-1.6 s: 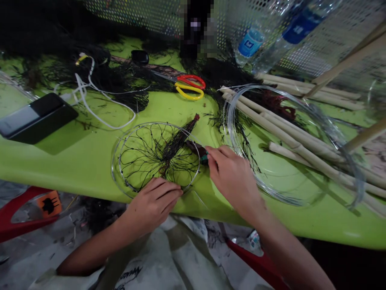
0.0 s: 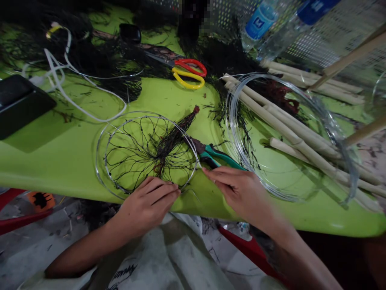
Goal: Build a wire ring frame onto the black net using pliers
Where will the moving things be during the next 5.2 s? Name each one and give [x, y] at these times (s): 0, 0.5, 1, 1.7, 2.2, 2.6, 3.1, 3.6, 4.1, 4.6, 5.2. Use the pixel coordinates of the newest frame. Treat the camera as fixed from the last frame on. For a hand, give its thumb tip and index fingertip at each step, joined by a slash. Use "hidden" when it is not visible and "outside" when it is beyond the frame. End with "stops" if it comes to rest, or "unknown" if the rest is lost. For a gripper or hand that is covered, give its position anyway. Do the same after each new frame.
thin silver wire length: [118, 118] [121, 117] [119, 94] [136, 111] [185, 104] [217, 107] [205, 113] [179, 124] [131, 72] [197, 76] [177, 90]
curved silver wire with bent end: [96, 161] [99, 160] [81, 154] [80, 199] [86, 201] [108, 185] [112, 183] [107, 198] [126, 188] [145, 178] [145, 178]
left hand: [172, 197]/[181, 193] [172, 198]/[181, 193] [158, 194]/[170, 188] [86, 193]/[23, 174] [85, 113]/[116, 114] [146, 91]/[151, 102] [152, 103]/[154, 101] [139, 110]/[146, 118] [91, 74]/[98, 76] [100, 133]/[107, 135] [99, 129]/[101, 134]
right hand: [219, 177]/[198, 172] [214, 171]/[197, 170] [234, 156]/[218, 155] [238, 164]/[221, 164] [273, 154]/[249, 150] [250, 140]/[243, 147] [235, 140]/[230, 147] [241, 156]/[254, 169] unknown

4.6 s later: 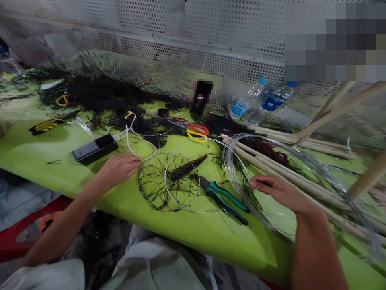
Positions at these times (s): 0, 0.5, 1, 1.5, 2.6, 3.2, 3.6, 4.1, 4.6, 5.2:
thin silver wire length: [202, 139] [190, 145] [180, 138] [134, 102] [217, 150] [236, 149] [231, 148] [220, 142] [215, 141] [210, 140]
left hand: [139, 167]/[141, 168] [138, 164]/[138, 167] [111, 166]/[112, 168] [118, 128]/[112, 129] [186, 154]/[185, 149] [210, 146]/[209, 148] [216, 146]/[212, 150] [215, 143]/[207, 153] [211, 144]/[201, 155] [211, 142]/[208, 149]

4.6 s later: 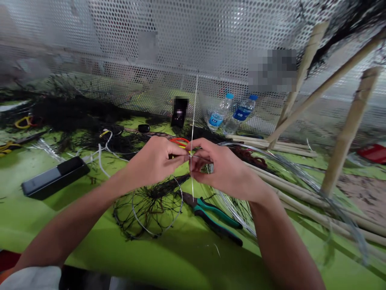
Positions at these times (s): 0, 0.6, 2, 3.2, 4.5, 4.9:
thin silver wire length: [191, 153] [186, 152] [185, 150] [190, 154] [200, 157] [195, 158]
left hand: [187, 156]/[178, 170] [187, 155]/[186, 162] [190, 147]/[187, 156] [194, 153]/[183, 150] [194, 157]/[201, 152] [192, 156]/[199, 149]
right hand: [194, 173]/[185, 154] [182, 155]/[182, 150] [193, 159]/[181, 162] [193, 153]/[190, 159] [204, 154]/[203, 162] [202, 153]/[199, 163]

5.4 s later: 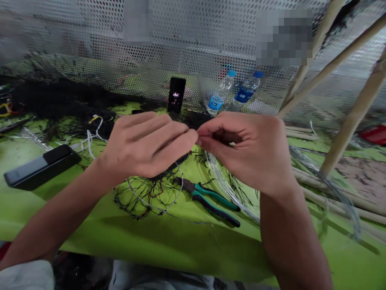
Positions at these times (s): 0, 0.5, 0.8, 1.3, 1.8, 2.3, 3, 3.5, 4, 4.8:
thin silver wire length: [197, 138] [192, 137] [192, 136] [195, 141] [190, 136] [179, 129] [185, 138] [182, 141] [181, 143] [179, 144]
left hand: [188, 139]/[192, 143] [183, 139]/[188, 140] [188, 133]/[189, 140] [193, 135]/[188, 144] [194, 136]/[186, 144] [182, 126]/[174, 133] [193, 143]/[187, 149] [182, 137]/[178, 148] [181, 140]/[177, 154] [181, 137]/[171, 152]
right hand: [196, 137]/[197, 142] [198, 139]/[194, 144] [200, 133]/[194, 142] [194, 140]/[197, 150] [193, 145]/[186, 140] [194, 132]/[172, 134] [181, 135]/[194, 154] [175, 147]/[183, 155] [190, 147]/[188, 158] [184, 155]/[177, 145]

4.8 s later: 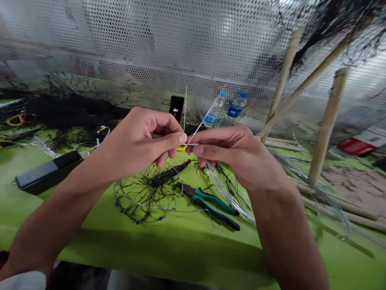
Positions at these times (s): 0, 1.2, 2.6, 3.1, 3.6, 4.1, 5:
thin silver wire length: [186, 143] [187, 142] [186, 145] [181, 137] [189, 144] [189, 154] [205, 143]
left hand: [187, 138]/[180, 149] [189, 140]/[184, 146] [185, 138]/[183, 148] [181, 134]/[178, 141] [189, 140]/[184, 146] [190, 151]/[185, 156] [190, 145]/[206, 145]
right hand: [190, 151]/[185, 143] [179, 147]/[186, 154] [187, 153]/[184, 150] [190, 142]/[177, 144] [192, 137]/[192, 158] [183, 160]/[187, 169] [207, 146]/[211, 163]

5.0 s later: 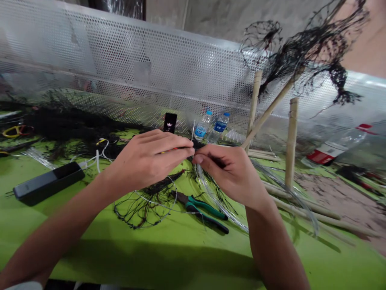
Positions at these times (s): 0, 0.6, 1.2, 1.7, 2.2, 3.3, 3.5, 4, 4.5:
thin silver wire length: [193, 153] [190, 154] [188, 157] [189, 160] [189, 158] [194, 156] [193, 156] [188, 159] [190, 160]
left hand: [182, 155]/[194, 155] [188, 154]/[193, 153] [186, 156]/[185, 159] [184, 160]/[187, 162] [194, 161]/[188, 164] [185, 158]/[198, 159] [190, 156]/[196, 158] [189, 161]/[190, 165] [186, 162]/[191, 162]
right hand: [194, 156]/[198, 169] [197, 155]/[192, 161] [196, 157]/[191, 165] [196, 159]/[193, 169] [195, 158]/[190, 167] [200, 156]/[199, 168] [200, 155]/[199, 168] [196, 157]/[194, 168] [196, 160]/[196, 172]

